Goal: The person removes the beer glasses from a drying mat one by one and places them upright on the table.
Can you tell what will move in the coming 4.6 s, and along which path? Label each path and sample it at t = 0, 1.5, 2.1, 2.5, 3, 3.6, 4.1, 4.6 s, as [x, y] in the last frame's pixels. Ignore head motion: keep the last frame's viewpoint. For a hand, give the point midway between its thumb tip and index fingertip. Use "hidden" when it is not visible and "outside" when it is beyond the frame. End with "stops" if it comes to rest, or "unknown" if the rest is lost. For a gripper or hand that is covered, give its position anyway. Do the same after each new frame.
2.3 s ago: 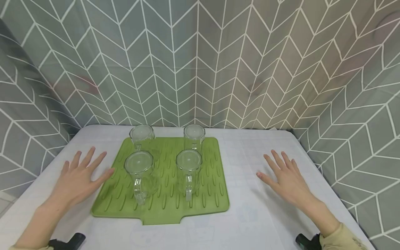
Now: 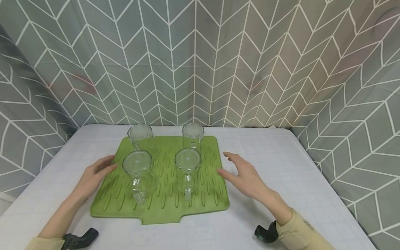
clear glass beer mug with handle: [188, 172] [188, 172] [188, 172] [188, 172] [188, 172] [192, 173] [195, 173] [197, 174]
right hand: [220, 161] [191, 158] [183, 160] [182, 162] [184, 163] [189, 163] [194, 164] [198, 165]

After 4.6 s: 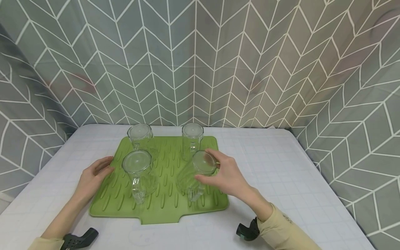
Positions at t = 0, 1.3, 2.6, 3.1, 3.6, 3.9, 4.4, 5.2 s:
clear glass beer mug with handle: [196, 174] [204, 174] [211, 173] [212, 173] [213, 174] stops
right hand: [198, 165] [214, 166] [225, 170] [226, 172] [228, 174] stops

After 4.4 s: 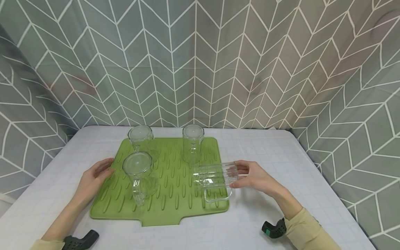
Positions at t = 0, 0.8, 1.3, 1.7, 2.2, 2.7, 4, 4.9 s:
clear glass beer mug with handle: [215, 176] [216, 174] [216, 171] [217, 169] [217, 165] stops
left hand: [108, 164] [108, 164] [108, 164] [107, 163] [103, 160] [106, 152] [143, 147] [168, 157]
right hand: [230, 175] [231, 173] [232, 171] [232, 169] [232, 166] stops

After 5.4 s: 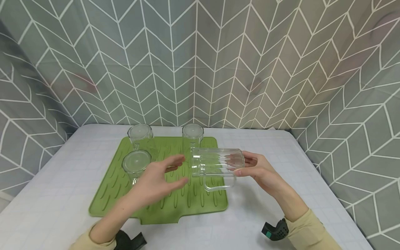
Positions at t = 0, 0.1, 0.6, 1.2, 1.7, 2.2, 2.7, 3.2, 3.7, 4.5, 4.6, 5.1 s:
clear glass beer mug with handle: [217, 163] [217, 163] [218, 163] [216, 163] [214, 165] [212, 167] [210, 171] [210, 172] [211, 174] [212, 177] stops
left hand: [185, 169] [187, 171] [192, 169] [189, 165] [188, 164] [188, 164] [189, 165] [192, 167] [193, 170] [197, 172] stops
right hand: [232, 163] [233, 163] [233, 163] [229, 165] [225, 169] [219, 174] [216, 179] [213, 182] stops

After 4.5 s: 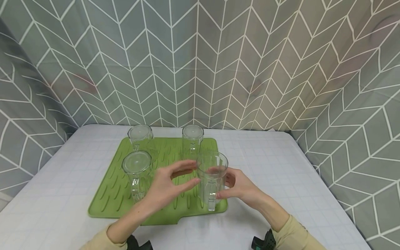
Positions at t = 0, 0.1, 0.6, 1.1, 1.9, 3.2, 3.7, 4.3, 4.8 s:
clear glass beer mug with handle: [212, 178] [212, 178] [213, 179] [213, 179] [214, 178] [217, 174] [222, 170] [227, 165] [230, 164]
left hand: [197, 173] [197, 173] [197, 174] [194, 170] [148, 138] [106, 134] [107, 143] [109, 149] [110, 150]
right hand: [211, 185] [211, 184] [210, 184] [211, 183] [212, 182] [216, 180] [220, 175] [226, 170] [229, 168]

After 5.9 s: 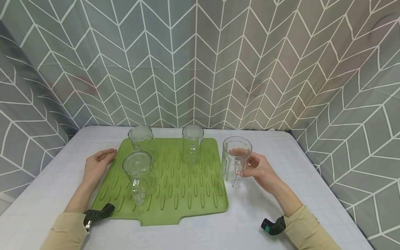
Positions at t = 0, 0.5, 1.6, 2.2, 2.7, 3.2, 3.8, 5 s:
clear glass beer mug with handle: [235, 160] [242, 157] [260, 152] [267, 153] [272, 153] [276, 153] [277, 152] [280, 150]
right hand: [235, 163] [241, 160] [261, 155] [269, 154] [274, 154] [279, 155] [277, 155] [282, 154]

